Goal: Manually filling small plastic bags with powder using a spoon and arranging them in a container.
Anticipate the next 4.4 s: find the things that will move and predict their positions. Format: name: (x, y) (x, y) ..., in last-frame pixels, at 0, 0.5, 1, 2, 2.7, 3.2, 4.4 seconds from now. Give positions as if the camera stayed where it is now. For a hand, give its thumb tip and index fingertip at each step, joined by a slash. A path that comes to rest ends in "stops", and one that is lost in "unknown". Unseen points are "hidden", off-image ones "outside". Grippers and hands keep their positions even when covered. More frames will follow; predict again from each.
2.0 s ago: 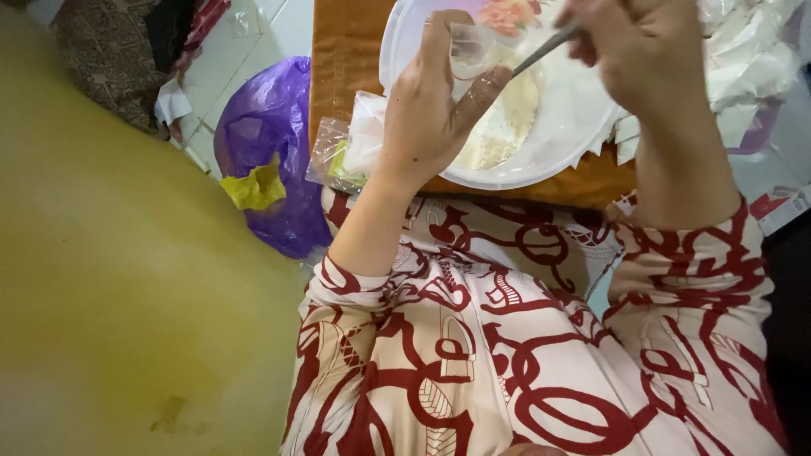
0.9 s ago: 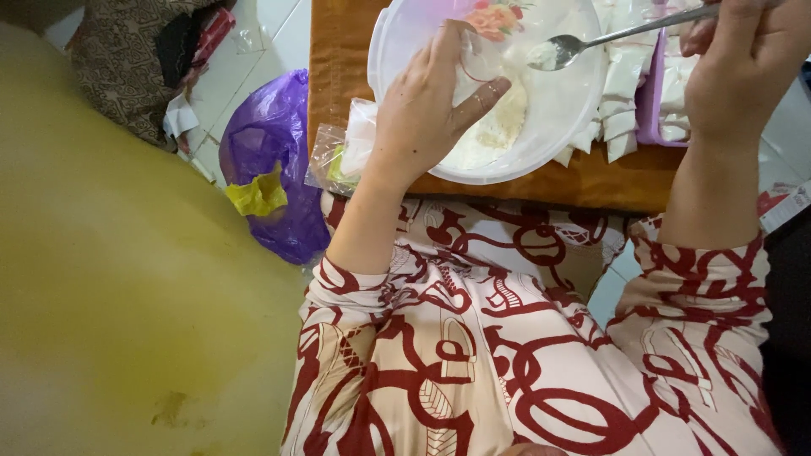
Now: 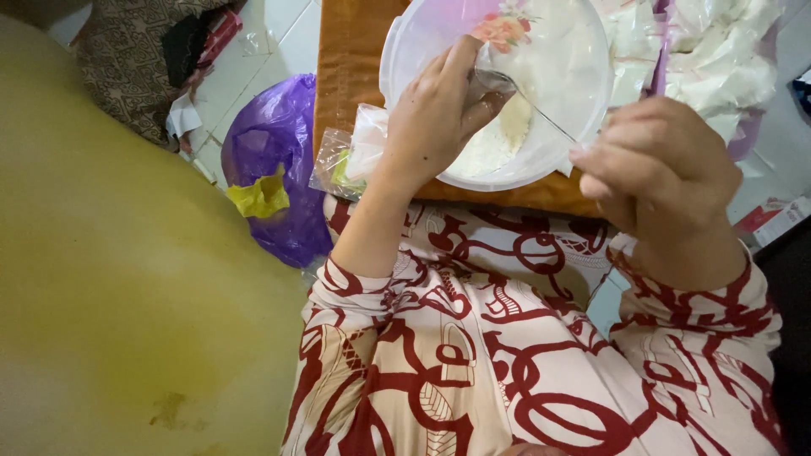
metal spoon: (555, 127) (595, 44) (582, 44) (560, 45) (642, 52) (648, 48) (596, 92)
small clear zip bag: (487, 76) (466, 61) (469, 62) (464, 60) (490, 67) (491, 68) (480, 70)
left hand: (508, 93)/(476, 72) (488, 73)/(471, 31) (495, 80)/(474, 44) (496, 80)/(471, 49) (511, 84)/(469, 76) (513, 88)/(471, 76) (504, 82)/(481, 66)
right hand: (590, 170)/(578, 160) (627, 38)/(608, 45) (524, 83)/(526, 105) outside/(586, 17) (728, 20)/(697, 31) (748, 18)/(711, 26) (695, 175)/(696, 157)

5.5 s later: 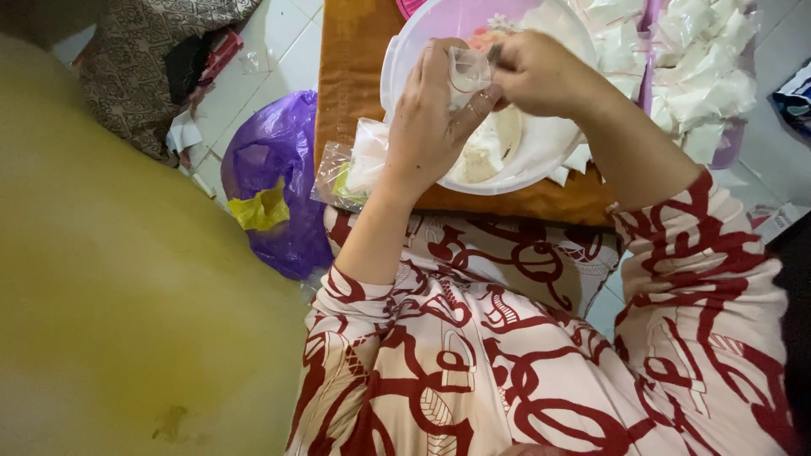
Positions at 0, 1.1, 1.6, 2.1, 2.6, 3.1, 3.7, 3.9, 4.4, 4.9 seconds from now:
metal spoon: (495, 54) (628, 57) (636, 51) (637, 48) (612, 59) (553, 126) (512, 118) (502, 116) (483, 112) (556, 67)
small clear zip bag: (469, 73) (487, 80) (489, 85) (492, 86) (497, 94) (488, 87) (471, 79) (475, 77) (472, 77) (465, 73)
left hand: (495, 87)/(471, 63) (509, 97)/(485, 63) (510, 101)/(481, 78) (510, 104)/(472, 94) (514, 116)/(477, 97) (513, 105)/(476, 84) (503, 99)/(474, 68) (504, 99)/(471, 76) (497, 91)/(472, 63) (497, 83)/(471, 63)
right hand: (489, 77)/(487, 98) (707, 24)/(673, 41) (718, 17)/(690, 32) (723, 11)/(700, 22) (718, 28)/(698, 38) (611, 185)/(607, 172) (498, 97)/(485, 73) (535, 98)/(535, 112) (485, 122)/(484, 144) (615, 4)/(579, 44)

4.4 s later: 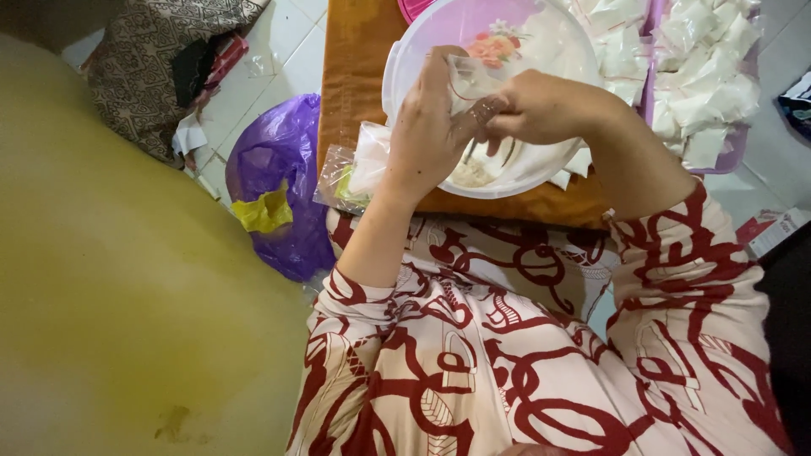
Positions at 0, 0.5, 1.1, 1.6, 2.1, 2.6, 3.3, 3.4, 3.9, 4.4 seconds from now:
metal spoon: (483, 117) (554, 73) (627, 60) (638, 56) (639, 41) (541, 126) (521, 85) (518, 80) (508, 59) (596, 50)
small clear zip bag: (470, 84) (463, 80) (471, 84) (479, 85) (491, 94) (482, 91) (469, 81) stops
left hand: (494, 97)/(470, 70) (494, 89)/(469, 70) (502, 95)/(470, 90) (508, 97)/(476, 80) (513, 111)/(479, 98) (509, 102)/(476, 89) (485, 87)/(479, 62) (484, 87)/(479, 64) (492, 95)/(474, 69) (494, 93)/(469, 81)
right hand: (485, 127)/(483, 148) (611, 12)/(577, 51) (707, 17)/(665, 71) (733, 17)/(701, 29) (766, 6)/(721, 28) (590, 171)/(578, 150) (508, 74)/(493, 66) (482, 90)/(487, 97) (490, 71)/(486, 85) (676, 9)/(652, 18)

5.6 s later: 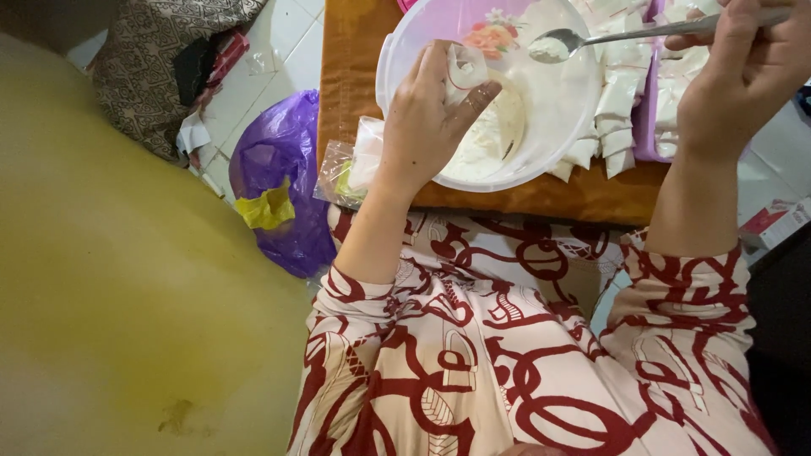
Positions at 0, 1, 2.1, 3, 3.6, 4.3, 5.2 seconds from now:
metal spoon: (640, 33) (530, 105) (504, 147) (473, 152) stops
small clear zip bag: (465, 71) (469, 68) (463, 70) (466, 70) (489, 82) (486, 86) (492, 96)
left hand: (493, 83)/(462, 74) (494, 82)/(463, 74) (488, 86)/(460, 74) (484, 83)/(460, 69) (466, 75)/(471, 78) (465, 75)/(469, 79) (469, 85)/(471, 92)
right hand: (745, 0)/outside (596, 156)/(585, 147) (541, 107)/(544, 143) (488, 73)/(492, 83) (505, 77)/(507, 84) (503, 76)/(502, 86) (514, 83)/(514, 83)

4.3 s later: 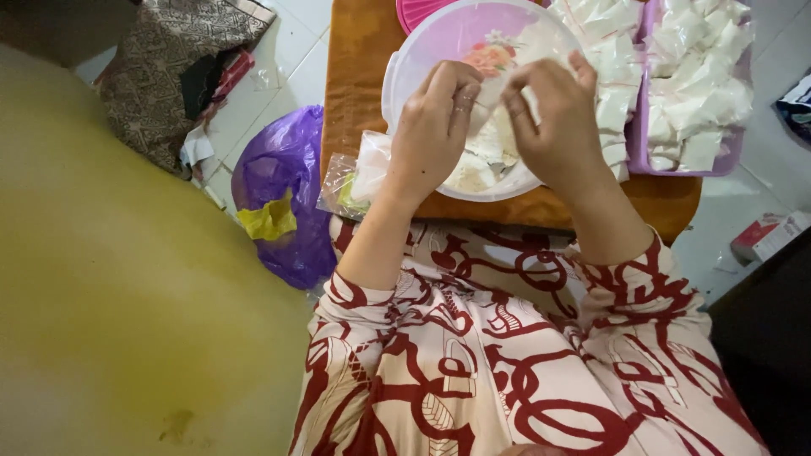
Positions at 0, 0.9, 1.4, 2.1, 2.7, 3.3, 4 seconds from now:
small clear zip bag: (490, 98) (496, 107) (498, 114) (493, 122) (482, 111) stops
left hand: (470, 86)/(475, 90) (475, 96)/(476, 103) (492, 116)/(498, 97) (484, 109)/(471, 98) (480, 106)/(473, 99) (473, 106)/(466, 107) (456, 94)/(448, 105)
right hand: (507, 88)/(505, 98) (517, 95)/(517, 95) (510, 110)/(512, 103) (511, 106)/(514, 102) (486, 97)/(494, 93) (491, 93)/(499, 97) (497, 83)/(500, 87)

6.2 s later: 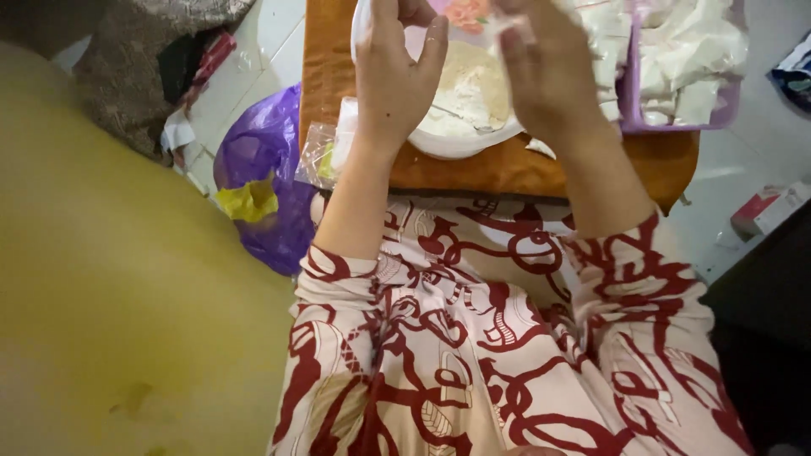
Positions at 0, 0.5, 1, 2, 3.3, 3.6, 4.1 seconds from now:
small clear zip bag: hidden hidden hidden (362, 63) (494, 19) (490, 28) (496, 27)

